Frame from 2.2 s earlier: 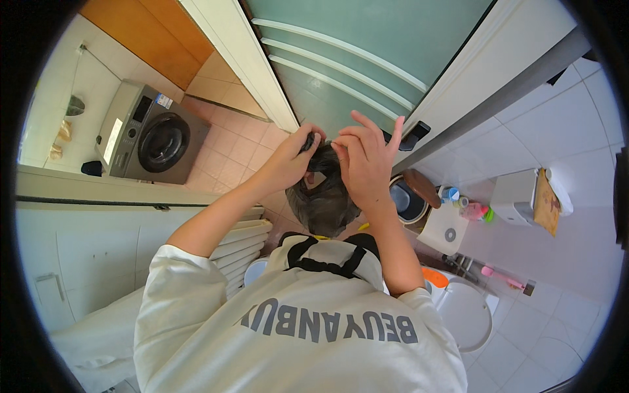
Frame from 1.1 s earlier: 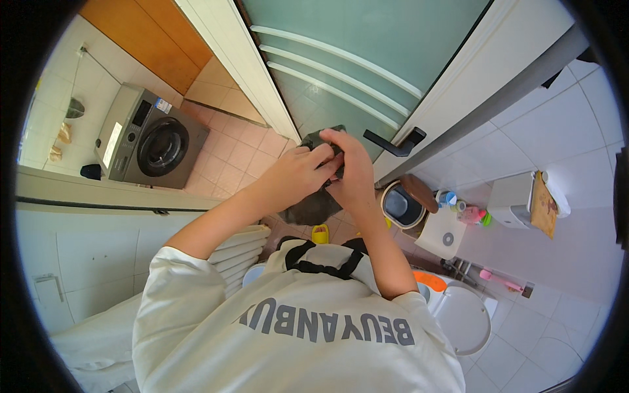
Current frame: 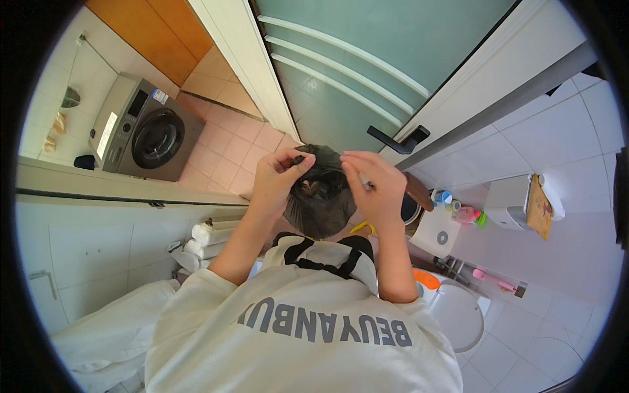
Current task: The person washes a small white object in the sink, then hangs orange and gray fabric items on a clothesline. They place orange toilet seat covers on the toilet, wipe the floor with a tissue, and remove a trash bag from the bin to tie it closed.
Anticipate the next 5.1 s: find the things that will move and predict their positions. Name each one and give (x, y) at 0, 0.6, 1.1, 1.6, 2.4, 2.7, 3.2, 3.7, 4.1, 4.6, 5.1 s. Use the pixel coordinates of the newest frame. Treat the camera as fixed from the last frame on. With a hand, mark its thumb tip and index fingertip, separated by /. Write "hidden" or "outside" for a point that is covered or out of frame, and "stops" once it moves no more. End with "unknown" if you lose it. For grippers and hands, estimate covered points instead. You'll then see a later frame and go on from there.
dark gray trash bag: (319, 195) (305, 200) (320, 172) (333, 179) (306, 179) (313, 178) (330, 202) (349, 211) (337, 218) (367, 203) (337, 198)
left hand: (310, 159)/(311, 158) (292, 163)/(291, 154) (245, 167)/(241, 151) (313, 128)/(321, 134) (235, 97)/(233, 109) (238, 113)/(241, 121) (342, 203)/(336, 153) (362, 206)/(367, 172) (354, 196)/(361, 180) (365, 170)/(359, 175) (356, 197)/(366, 181)
right hand: (347, 165)/(347, 157) (306, 175)/(305, 157) (361, 160)/(352, 150) (378, 180)/(375, 167) (387, 184)/(385, 171) (378, 181)/(377, 170) (363, 186)/(361, 174) (379, 210)/(385, 196) (377, 192)/(375, 190) (345, 205)/(362, 197) (357, 177)/(372, 151)

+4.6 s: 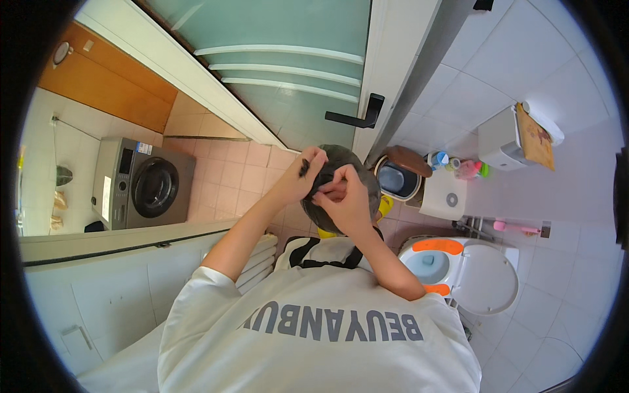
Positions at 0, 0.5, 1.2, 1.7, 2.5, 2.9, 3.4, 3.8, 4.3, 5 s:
dark gray trash bag: (339, 187) (302, 190) (307, 204) (307, 201) (302, 208) (302, 192) (316, 193) (307, 173) (310, 188) (315, 186)
left hand: (325, 155)/(325, 162) (322, 183)/(325, 165) (303, 185)/(296, 183) (308, 189)/(308, 182) (302, 187)/(298, 179) (284, 175)/(278, 173) (288, 174)/(290, 165) (258, 129)/(260, 150) (310, 153)/(323, 149) (314, 158)/(323, 169)
right hand: (318, 194)/(332, 182) (317, 164)/(320, 135) (309, 193)/(299, 181) (315, 185)/(319, 175) (308, 175)/(306, 168) (347, 151)/(333, 153) (381, 151)/(370, 162) (368, 182)/(372, 190) (322, 156)/(321, 157) (337, 160)/(335, 153)

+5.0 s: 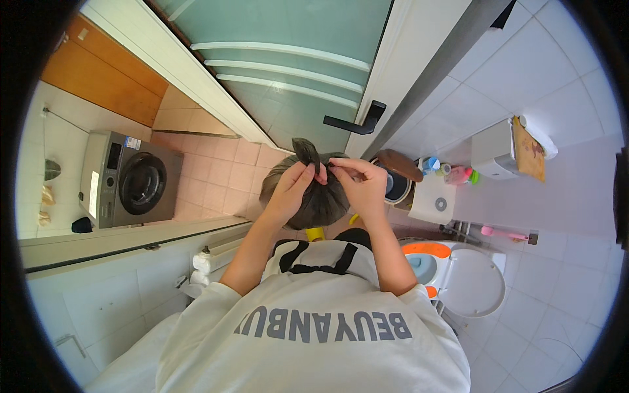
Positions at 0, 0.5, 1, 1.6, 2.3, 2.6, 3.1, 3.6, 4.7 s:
dark gray trash bag: (313, 195) (314, 184) (314, 203) (302, 203) (308, 202) (311, 199) (289, 173) (302, 191) (302, 196)
left hand: (313, 166)/(322, 177) (310, 179)/(317, 177) (294, 187)/(298, 179) (257, 176)/(265, 181) (308, 184)/(305, 185) (305, 177)/(309, 179) (295, 193)/(307, 178) (283, 187)/(287, 174) (278, 198)/(278, 193)
right hand: (335, 169)/(333, 161) (317, 181)/(326, 173) (305, 179)/(298, 165) (323, 174)/(327, 172) (311, 181)/(305, 167) (334, 181)/(331, 164) (302, 179)/(301, 156) (301, 191)/(300, 182) (289, 193)/(289, 183)

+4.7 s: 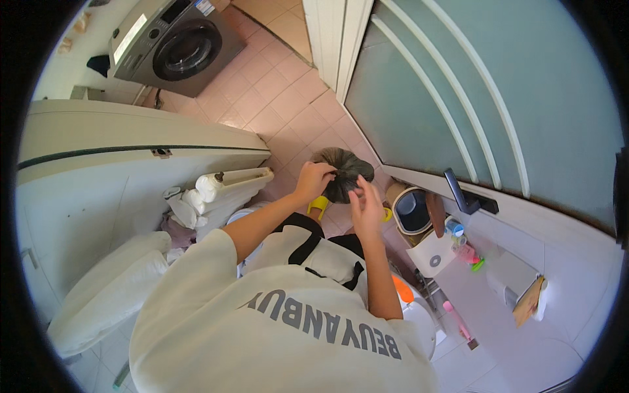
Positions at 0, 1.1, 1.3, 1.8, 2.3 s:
dark gray trash bag: (341, 174) (306, 147) stops
left hand: (331, 178)/(335, 172) (270, 152)/(272, 153) (288, 170)/(289, 172) (306, 193)/(306, 192) (374, 188)/(375, 185)
right hand: (354, 193)/(360, 183) (372, 259)/(371, 256) (371, 257)/(371, 255) (393, 259)/(393, 259) (485, 296)/(492, 300)

